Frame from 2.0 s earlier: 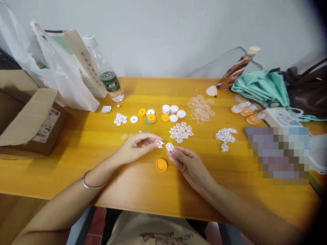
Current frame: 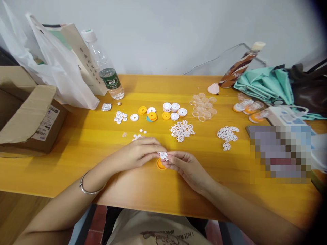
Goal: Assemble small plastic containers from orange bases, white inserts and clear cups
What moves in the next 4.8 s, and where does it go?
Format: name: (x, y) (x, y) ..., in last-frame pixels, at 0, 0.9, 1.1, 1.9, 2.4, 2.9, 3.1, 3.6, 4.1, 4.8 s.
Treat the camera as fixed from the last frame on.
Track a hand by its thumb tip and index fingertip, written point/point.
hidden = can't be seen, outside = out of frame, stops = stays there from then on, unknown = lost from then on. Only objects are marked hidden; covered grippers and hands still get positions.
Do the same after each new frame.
orange plastic base: (161, 164) (161, 164) (161, 164) (164, 160) (165, 153) stops
white printed insert: (162, 156) (165, 150) stops
left hand: (159, 155)/(169, 154) (165, 152)/(165, 149) (165, 151)/(166, 149) (162, 153)/(164, 151) (163, 153)/(166, 151) (163, 154)/(165, 155) (163, 155)/(166, 156) (162, 157)/(166, 154) (163, 155)/(165, 153) (166, 155)/(166, 151)
right hand: (169, 156)/(165, 156) (170, 155)/(168, 155) (168, 157)/(168, 158) (164, 164)/(163, 156) (164, 157)/(162, 150) (165, 157)/(162, 150) (164, 157)/(162, 150) (164, 158)/(162, 149) (163, 157)/(162, 149) (162, 160)/(161, 150)

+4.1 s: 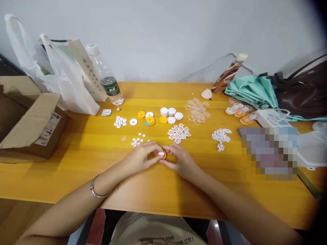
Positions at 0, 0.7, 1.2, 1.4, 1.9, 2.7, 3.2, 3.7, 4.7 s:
orange plastic base: (162, 154) (164, 156) (165, 154) (170, 153) (169, 151) (165, 155) (166, 155) (164, 160) (164, 159)
white printed insert: (161, 154) (162, 152) (165, 153) (168, 152) (167, 149) (163, 150) stops
clear plastic cup: hidden hidden hidden hidden (174, 109) (162, 147) (163, 148) (163, 152) (164, 149)
left hand: (162, 156)/(163, 155) (164, 156)/(163, 152) (177, 107)/(178, 102) (187, 106)/(189, 97) (176, 110)/(174, 104) (160, 155)/(166, 139) (160, 155)/(167, 141) (160, 152)/(168, 143) (158, 148)/(163, 133)
right hand: (162, 159)/(160, 151) (161, 162)/(159, 152) (164, 162)/(163, 148) (168, 160)/(166, 146) (167, 157)/(164, 144) (164, 159)/(158, 150) (164, 160)/(159, 152) (164, 162)/(162, 161) (164, 160)/(162, 156)

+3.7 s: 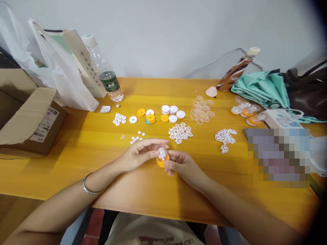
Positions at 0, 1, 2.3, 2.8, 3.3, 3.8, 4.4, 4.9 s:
orange plastic base: (163, 161) (163, 161) (165, 162) (164, 162) (164, 164) (165, 164) (163, 171) (165, 164)
left hand: (159, 153)/(168, 144) (157, 149)/(163, 132) (159, 151)/(166, 137) (159, 154)/(162, 133) (160, 154)/(161, 133) (161, 158)/(164, 141) (163, 166)/(169, 155) (163, 168)/(171, 156)
right hand: (163, 163)/(161, 162) (163, 162)/(161, 156) (164, 163)/(163, 158) (164, 163)/(161, 157) (164, 163)/(162, 159) (163, 163)/(162, 159) (169, 166)/(167, 170) (174, 160)/(165, 170)

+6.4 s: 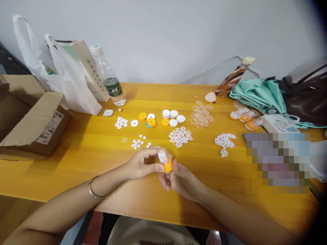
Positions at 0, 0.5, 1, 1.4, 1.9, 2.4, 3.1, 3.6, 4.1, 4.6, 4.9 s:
orange plastic base: (167, 166) (165, 161) (184, 141) (232, 122) (234, 119) (238, 121) stops
white printed insert: (163, 157) (166, 152) (192, 138) hidden hidden hidden hidden hidden hidden hidden hidden
clear plastic cup: (162, 156) (167, 151) (194, 138) (241, 118) (242, 115) (245, 117) stops
small white disc: hidden hidden hidden hidden hidden hidden (120, 125) (136, 141) (158, 163) (158, 163) hidden
orange plastic base: (152, 122) (152, 122) (152, 122) (152, 122) (152, 122) (152, 122) (152, 122) (152, 122) (152, 122) (159, 153) (159, 162)
left hand: (165, 168)/(171, 163) (164, 169)/(168, 142) (161, 167)/(167, 147) (161, 174)/(175, 162) (161, 175)/(175, 167) (151, 151)/(160, 144) (121, 126)/(120, 127) (157, 160)/(156, 161) (152, 127)/(150, 120) (157, 157)/(161, 144) (159, 169)/(163, 158)
right hand: (174, 158)/(162, 171) (170, 160)/(161, 157) (190, 140)/(191, 138) (235, 121)/(242, 114) (239, 118)/(246, 110) (176, 149)/(180, 152) (164, 161)/(171, 167) (166, 158)/(173, 165) (169, 156)/(176, 163) stops

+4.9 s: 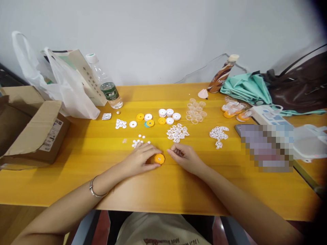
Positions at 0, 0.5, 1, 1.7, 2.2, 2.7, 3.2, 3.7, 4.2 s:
left hand: (160, 165)/(162, 154) (157, 163)/(159, 154) (120, 141)/(120, 141) (124, 142)/(124, 142) (125, 142)/(124, 142) (123, 143)/(122, 142) (125, 141)/(123, 140) (124, 142)/(122, 142) (124, 141)/(123, 143)
right hand: (169, 151)/(175, 157) (166, 157)/(166, 156) (165, 159)/(164, 156) (165, 159)/(165, 157) (165, 159)/(166, 158) (166, 160)/(166, 158) (166, 160)/(166, 158) (164, 164)/(164, 156) (163, 160)/(163, 154)

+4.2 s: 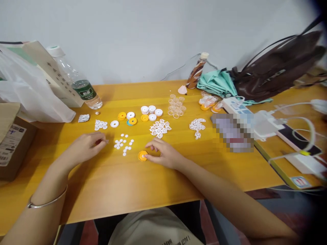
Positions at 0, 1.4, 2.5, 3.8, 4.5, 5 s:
left hand: (104, 142)/(103, 145) (105, 142)/(105, 142) (104, 143)/(105, 141) (139, 155)/(140, 155) (139, 155)/(142, 153) (138, 158)/(142, 155)
right hand: (146, 156)/(146, 150) (143, 163)/(143, 149) (143, 160)/(142, 151) (143, 159)/(143, 153) (143, 160)/(143, 152) (146, 158)/(145, 148)

